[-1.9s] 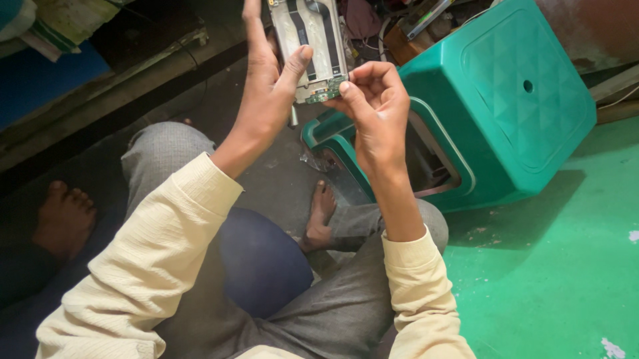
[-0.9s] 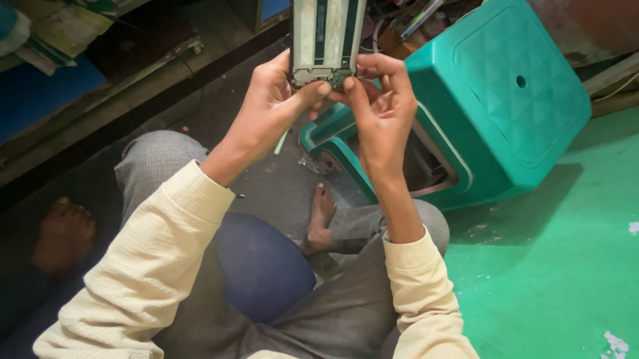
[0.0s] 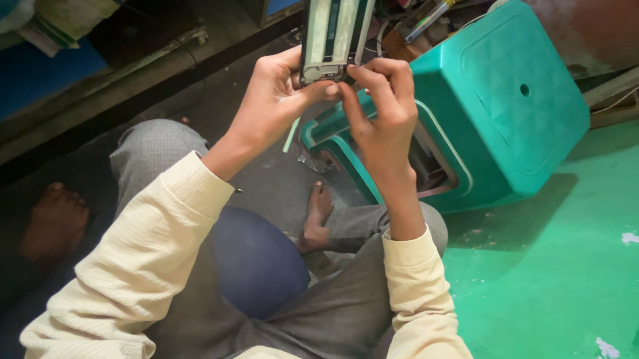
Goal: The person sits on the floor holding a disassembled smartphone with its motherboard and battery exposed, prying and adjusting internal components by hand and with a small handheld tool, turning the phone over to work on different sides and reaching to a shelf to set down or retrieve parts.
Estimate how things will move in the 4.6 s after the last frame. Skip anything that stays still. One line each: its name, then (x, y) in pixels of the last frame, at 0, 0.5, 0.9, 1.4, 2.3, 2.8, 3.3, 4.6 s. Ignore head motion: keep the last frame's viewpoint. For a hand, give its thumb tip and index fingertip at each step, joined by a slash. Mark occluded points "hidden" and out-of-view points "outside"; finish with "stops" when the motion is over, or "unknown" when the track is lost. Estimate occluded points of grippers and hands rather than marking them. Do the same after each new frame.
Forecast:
disassembled smartphone: (339, 14) (342, 19) (327, 25) (327, 28) (340, 28) (345, 40) (341, 45) (345, 55)
thin silver repair tool: (293, 132) (297, 131) (297, 127) (303, 122) (295, 132) (300, 138) (297, 136) (292, 143)
left hand: (336, 89)/(341, 62) (339, 90)/(342, 66) (333, 80)/(336, 60) (328, 72)/(333, 59) (337, 78)/(342, 58) (341, 85)/(345, 65) (336, 79)/(345, 66) (338, 86)/(342, 69)
right hand: (343, 85)/(354, 68) (348, 90)/(356, 80) (342, 96)/(345, 77) (346, 93)/(344, 80) (352, 88)/(369, 66) (360, 91)/(363, 78) (363, 89)/(365, 79) (356, 91)/(363, 84)

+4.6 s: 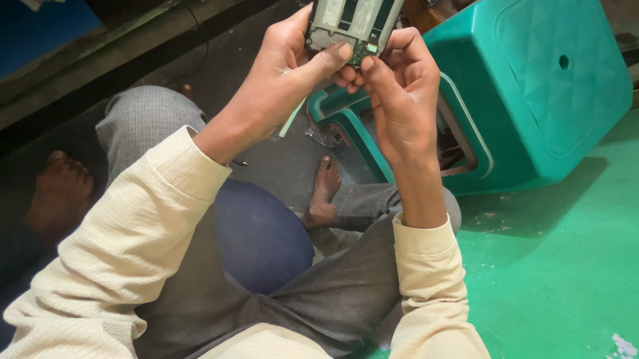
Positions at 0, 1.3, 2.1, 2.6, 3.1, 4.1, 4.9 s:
thin silver repair tool: (294, 115) (309, 73) (299, 120) (290, 122) (290, 127) (308, 78) (297, 120)
left hand: (348, 49)/(354, 29) (347, 66)/(341, 40) (351, 72)/(347, 46) (341, 66)/(345, 35) (346, 71)/(345, 40) (344, 67)/(345, 37) (343, 70)/(346, 33)
right hand: (368, 56)/(377, 48) (366, 57)/(362, 48) (366, 64)/(367, 54) (363, 62)/(362, 51) (360, 58)/(362, 55) (362, 56)/(360, 51) (358, 55)/(358, 51)

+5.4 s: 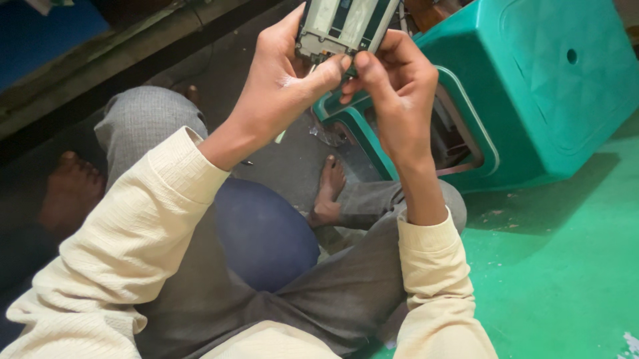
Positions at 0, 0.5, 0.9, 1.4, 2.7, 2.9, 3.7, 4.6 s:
disassembled smartphone: (349, 12) (355, 15) (352, 19) (356, 17) (356, 19) (352, 20) (356, 17) outside
thin silver repair tool: (283, 134) (313, 74) (310, 77) (299, 124) (299, 133) (300, 132) (305, 119) (307, 107)

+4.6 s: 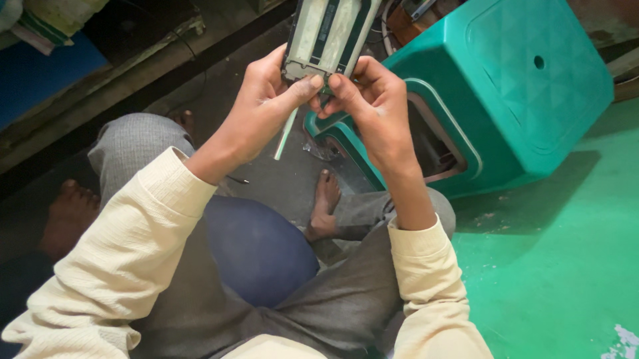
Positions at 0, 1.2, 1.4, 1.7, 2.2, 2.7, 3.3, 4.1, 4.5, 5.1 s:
thin silver repair tool: (290, 124) (282, 139) (282, 138) (286, 135) (285, 136) (284, 136) (283, 127) (276, 136) (287, 101) (310, 50)
left hand: (319, 82)/(324, 63) (322, 80)/(324, 58) (322, 81)/(325, 57) (323, 83)/(326, 59) (324, 85)/(327, 61) (324, 86)/(328, 59) (320, 84)/(325, 67) (322, 91)/(329, 67) (324, 97)/(317, 73) (336, 111)/(326, 71)

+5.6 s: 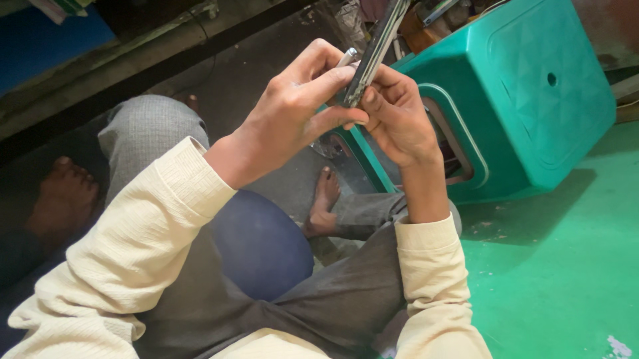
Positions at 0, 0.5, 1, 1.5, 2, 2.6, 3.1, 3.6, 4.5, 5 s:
disassembled smartphone: (385, 32) (377, 37) (394, 35) (403, 27) (344, 12) outside outside outside outside outside
thin silver repair tool: (345, 61) (339, 72) (340, 71) (338, 58) (275, 101) (247, 104) (183, 85) (157, 77) (239, 84) (326, 105)
left hand: (362, 123)/(364, 73) (360, 130)/(357, 80) (366, 126)/(358, 72) (361, 103)/(355, 71) (309, 54)/(316, 43) (273, 30)/(280, 9) outside outside outside outside
right hand: (369, 91)/(351, 71) (368, 95)/(350, 72) (367, 92)/(352, 78) (379, 95)/(359, 82) (345, 91)/(335, 84) (328, 86)/(322, 80) unknown

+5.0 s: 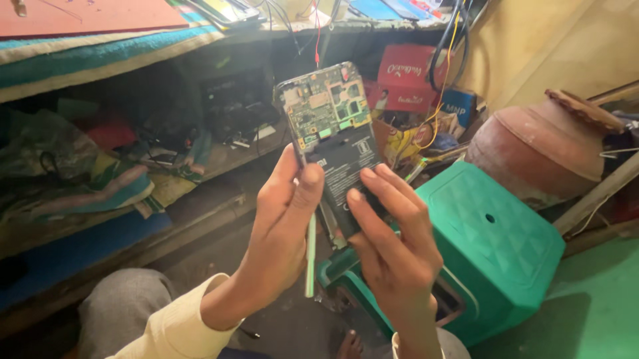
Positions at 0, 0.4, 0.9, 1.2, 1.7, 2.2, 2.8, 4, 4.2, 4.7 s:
disassembled smartphone: (337, 150) (373, 169) (397, 174) (412, 164) (411, 158) (416, 181) (419, 175) (278, 100) (312, 111) (344, 140)
thin silver repair tool: (312, 249) (305, 299) (319, 235) (329, 237) (314, 244) (342, 236) (343, 228) (396, 238) (488, 268) (506, 255)
black phone battery: (349, 179) (370, 197) (385, 206) (404, 197) (394, 191) (403, 208) (404, 201) (284, 112) (314, 123) (347, 153)
left hand: (311, 166)/(335, 140) (360, 202)/(370, 170) (363, 203)/(365, 186) (380, 228)/(380, 180) (367, 209)/(372, 183) (372, 215)/(381, 197) (373, 204)/(372, 183) (257, 127)/(263, 106) (279, 133)/(292, 115) (318, 159)/(325, 142)
right hand: (358, 222)/(358, 193) (374, 209)/(385, 188) (385, 257)/(415, 183) (399, 237)/(424, 189) (395, 223)/(411, 187) (427, 203)/(429, 189) (427, 197)/(432, 175) (436, 265)/(432, 249) (556, 260)/(538, 245) (520, 232)/(501, 241)

